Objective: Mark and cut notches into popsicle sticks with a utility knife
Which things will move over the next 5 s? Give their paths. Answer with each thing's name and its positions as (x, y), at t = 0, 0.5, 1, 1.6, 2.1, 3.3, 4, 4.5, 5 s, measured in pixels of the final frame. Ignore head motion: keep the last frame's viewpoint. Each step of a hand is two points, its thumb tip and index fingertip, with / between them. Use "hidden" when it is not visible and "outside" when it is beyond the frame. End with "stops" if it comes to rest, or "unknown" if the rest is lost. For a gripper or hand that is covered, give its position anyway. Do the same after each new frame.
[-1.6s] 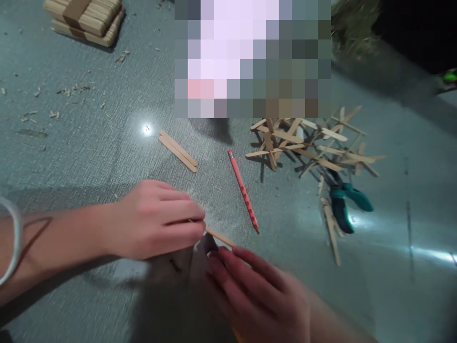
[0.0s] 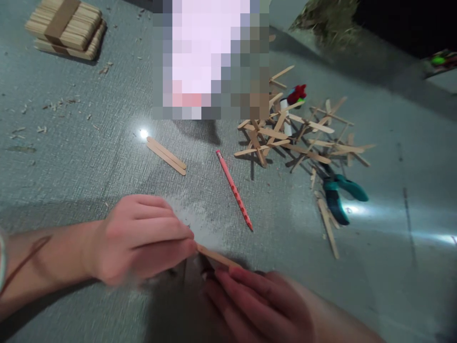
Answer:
yellow and black utility knife: (221, 310) (285, 292) (284, 275) (260, 257) (258, 258) (250, 272) (240, 272) (252, 271) (247, 271)
wooden popsicle stick: (211, 253) (197, 209) (198, 206) (192, 213) stops
left hand: (188, 246)/(191, 260) (189, 225)/(180, 230) (189, 214)/(216, 207) (191, 226)/(212, 200) (192, 227)/(212, 199) (191, 224)/(212, 201) stops
right hand: (212, 297)/(191, 311) (245, 252)/(239, 255) (224, 232)/(216, 234) (210, 227)/(204, 226) (206, 228)/(203, 227) (209, 233)/(196, 222) (205, 235)/(191, 229) (207, 235)/(199, 230) (204, 234)/(196, 230)

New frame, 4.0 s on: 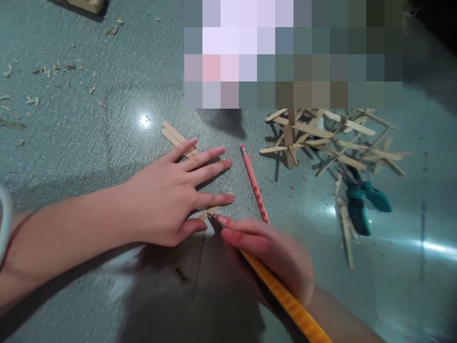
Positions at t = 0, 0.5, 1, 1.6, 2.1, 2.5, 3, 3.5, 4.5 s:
yellow and black utility knife: (278, 294) (292, 293) (287, 294) (302, 290) (293, 296) (319, 284) (333, 289) (345, 285) (316, 282)
wooden popsicle stick: (207, 212) (207, 213) (206, 213) (206, 213) (208, 213) (209, 220) (217, 217) (217, 216) (212, 219)
left hand: (206, 224)/(231, 201) (206, 224)/(230, 201) (206, 223)/(230, 201) (205, 224)/(231, 202) (203, 220)/(232, 202) (205, 225)/(213, 205) (210, 214)/(198, 219) (207, 208)/(205, 211) (209, 205)/(201, 220)
right hand: (225, 241)/(213, 235) (226, 241)/(222, 237) (224, 240)/(218, 236) (225, 238)/(226, 237) (226, 242)/(221, 243) (243, 237)/(241, 235) (250, 238)/(251, 237) (251, 236)/(252, 236) (230, 234)/(228, 234)

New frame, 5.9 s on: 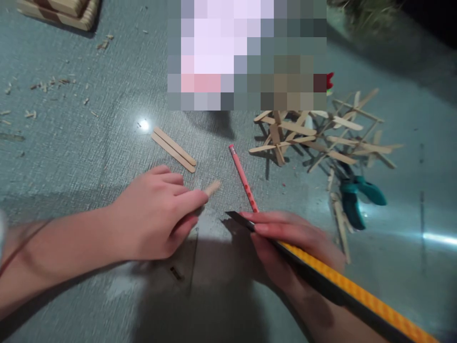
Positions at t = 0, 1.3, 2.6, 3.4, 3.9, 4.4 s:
wooden popsicle stick: (204, 195) (205, 219) (207, 214) (206, 213) (206, 214) (205, 217)

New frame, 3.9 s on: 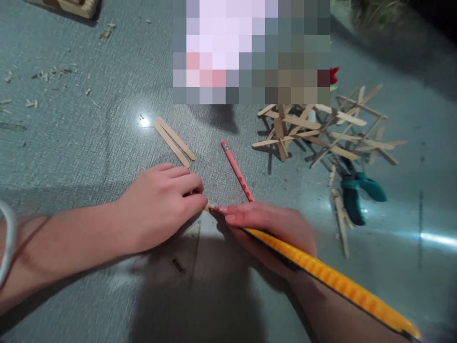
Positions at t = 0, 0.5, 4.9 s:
wooden popsicle stick: (208, 207) (207, 210) (220, 236)
left hand: (204, 203)/(198, 204) (205, 207)/(201, 211) (180, 244)/(190, 255)
right hand: (231, 226)/(224, 230) (233, 236)/(224, 233) unknown

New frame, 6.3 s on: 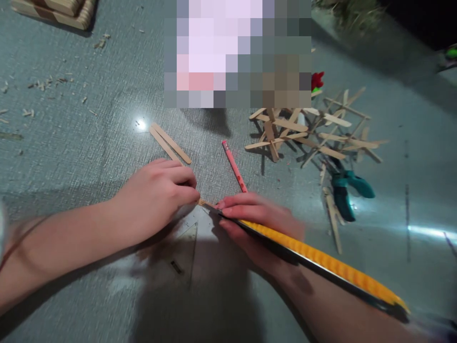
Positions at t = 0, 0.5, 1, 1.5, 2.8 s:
yellow and black utility knife: (307, 255) (295, 252) (295, 252) (295, 253) (290, 251)

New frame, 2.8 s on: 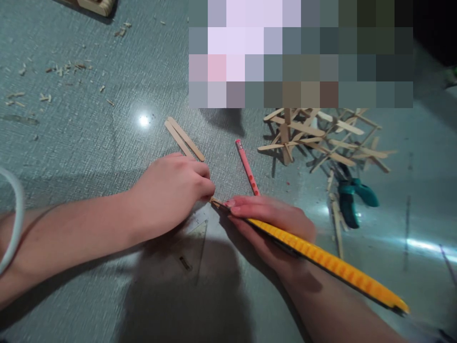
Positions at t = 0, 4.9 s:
yellow and black utility knife: (308, 252) (302, 284)
left hand: (202, 196)/(202, 204) (213, 206)/(215, 201)
right hand: (230, 216)/(229, 217) (251, 238)/(243, 236)

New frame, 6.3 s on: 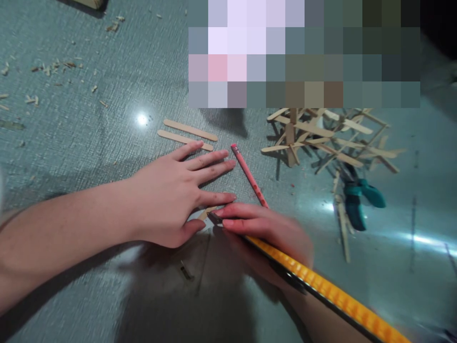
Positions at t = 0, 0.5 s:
yellow and black utility knife: (303, 276) (295, 286)
right hand: (228, 227)/(222, 232) (223, 237)/(219, 235)

